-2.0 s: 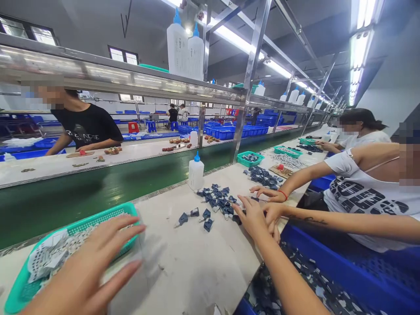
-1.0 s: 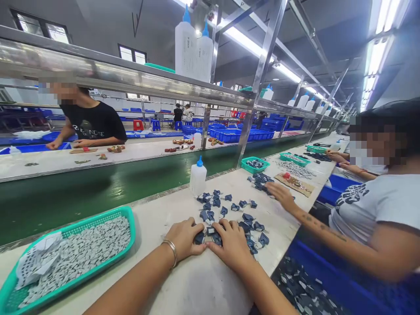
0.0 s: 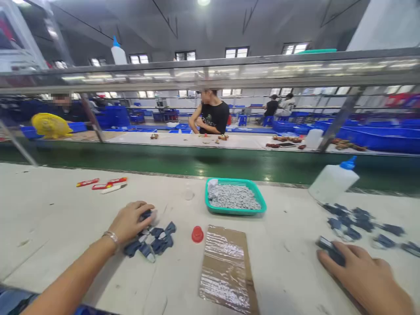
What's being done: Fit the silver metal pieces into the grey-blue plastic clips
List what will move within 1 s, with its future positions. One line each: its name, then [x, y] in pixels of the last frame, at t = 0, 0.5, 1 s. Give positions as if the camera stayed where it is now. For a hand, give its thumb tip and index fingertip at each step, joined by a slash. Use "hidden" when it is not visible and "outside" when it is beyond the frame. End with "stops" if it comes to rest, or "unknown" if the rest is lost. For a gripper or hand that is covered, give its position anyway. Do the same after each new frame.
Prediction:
handful of grey-blue plastic clips: [353, 259] [348, 264] [369, 276]
handful of grey-blue plastic clips: outside outside [413, 288]
left hand: [151, 215]/[151, 208] [304, 284]/[319, 251] [379, 301]/[366, 277]

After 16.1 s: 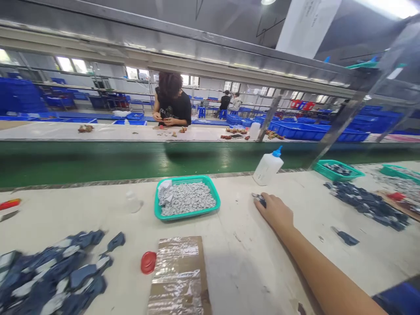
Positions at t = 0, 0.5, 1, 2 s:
small bunch of grey-blue plastic clips: [260, 200] [176, 213] [44, 283] hidden
right hand: [257, 201]/[262, 197] [162, 218]/[169, 200] [22, 288]/[58, 251] [182, 198]/[186, 197]

